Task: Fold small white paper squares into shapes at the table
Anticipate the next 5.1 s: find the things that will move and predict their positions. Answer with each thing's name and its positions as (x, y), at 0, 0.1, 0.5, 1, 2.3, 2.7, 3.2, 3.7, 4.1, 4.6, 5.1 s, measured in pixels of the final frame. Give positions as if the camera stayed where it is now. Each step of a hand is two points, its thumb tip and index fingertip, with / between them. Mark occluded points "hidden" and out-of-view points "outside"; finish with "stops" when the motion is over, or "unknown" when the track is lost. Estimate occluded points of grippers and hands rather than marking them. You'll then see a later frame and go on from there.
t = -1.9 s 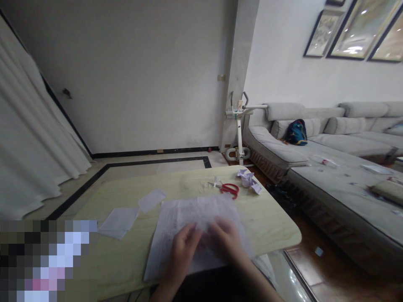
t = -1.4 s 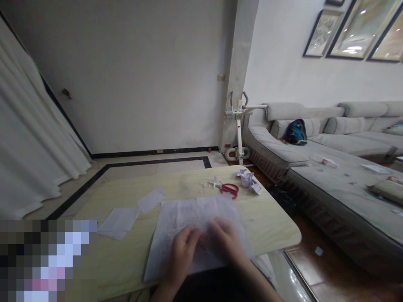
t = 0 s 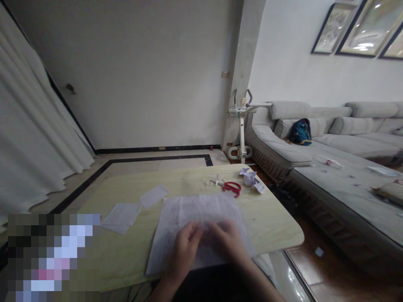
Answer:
left hand: (204, 226)/(206, 228) (204, 226)/(206, 228) (203, 225)/(205, 231) (205, 225)/(204, 230) (204, 226)/(203, 228) (204, 227)/(204, 234) (205, 228)/(206, 235) (205, 227)/(205, 234) (204, 226)/(203, 228) (203, 227)/(202, 220) (204, 227)/(206, 225)
right hand: (208, 222)/(210, 235) (208, 222)/(210, 235) (211, 219)/(214, 232) (211, 219)/(214, 233) (215, 217)/(217, 232) (217, 215)/(216, 232) (208, 224)/(210, 233) (217, 215)/(214, 232) (214, 217)/(213, 234) (210, 221)/(214, 233) (206, 225)/(210, 230)

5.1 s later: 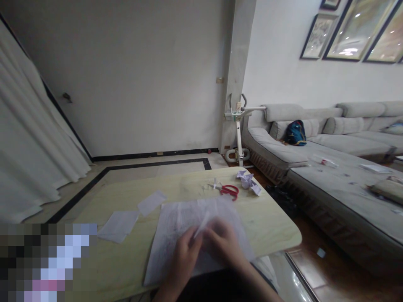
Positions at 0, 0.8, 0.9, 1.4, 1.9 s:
left hand: (202, 231)/(204, 228) (205, 237)/(209, 229) (205, 236)/(207, 227) (201, 230)/(201, 222) (205, 232)/(202, 219)
right hand: (204, 229)/(208, 233) (205, 230)/(207, 228) (204, 229)/(206, 231) (205, 227)/(201, 223) (206, 228)/(201, 232)

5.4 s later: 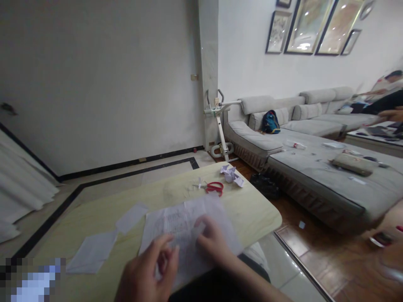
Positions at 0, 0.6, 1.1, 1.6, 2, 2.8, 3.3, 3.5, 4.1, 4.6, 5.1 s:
small folded white paper: (199, 231) (197, 239) (195, 235) (192, 236) (188, 235) (188, 231) (188, 234) (188, 234) (188, 235) (190, 232) (188, 235)
right hand: (198, 237)/(196, 229) (200, 239)/(196, 236) (199, 240)/(195, 234) (193, 239)/(193, 237) (190, 238)/(187, 234) (192, 238)/(190, 228) (191, 241)/(188, 232) (193, 240)/(189, 233) (193, 242)/(187, 235) (193, 238)/(196, 238) (194, 234)/(195, 237)

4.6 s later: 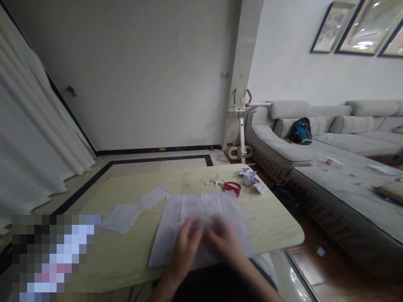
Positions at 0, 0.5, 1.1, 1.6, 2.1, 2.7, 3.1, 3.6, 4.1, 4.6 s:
left hand: (200, 226)/(199, 218) (196, 222)/(199, 217) (200, 224)/(202, 219) (205, 228)/(204, 222) (204, 226)/(206, 226) (205, 227)/(207, 227) (205, 228)/(208, 228) (207, 231)/(210, 228) (204, 227)/(207, 228) (202, 224)/(201, 218)
right hand: (207, 229)/(209, 230) (209, 226)/(210, 229) (211, 225)/(208, 223) stops

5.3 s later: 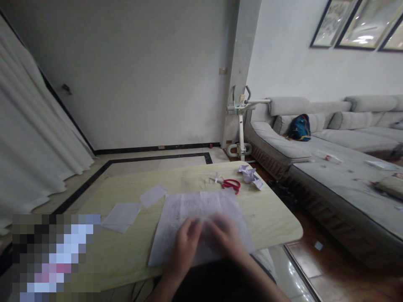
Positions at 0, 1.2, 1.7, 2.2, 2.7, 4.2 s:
left hand: (201, 221)/(201, 221) (203, 222)/(201, 221) (201, 223)/(202, 225) (203, 224)/(204, 232) (203, 224)/(202, 223) (209, 228)/(208, 229)

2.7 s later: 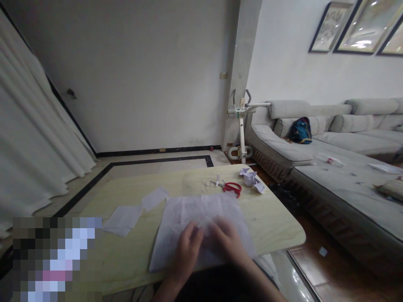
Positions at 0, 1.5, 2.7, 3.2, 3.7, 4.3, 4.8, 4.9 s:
small folded white paper: (204, 226) (207, 225) (208, 226) (208, 226) (209, 228) (209, 231) stops
left hand: (204, 227)/(203, 226) (209, 232)/(209, 232) (204, 226)/(204, 228) (206, 226)/(207, 228) (206, 228)/(208, 233) (204, 232)/(202, 229) stops

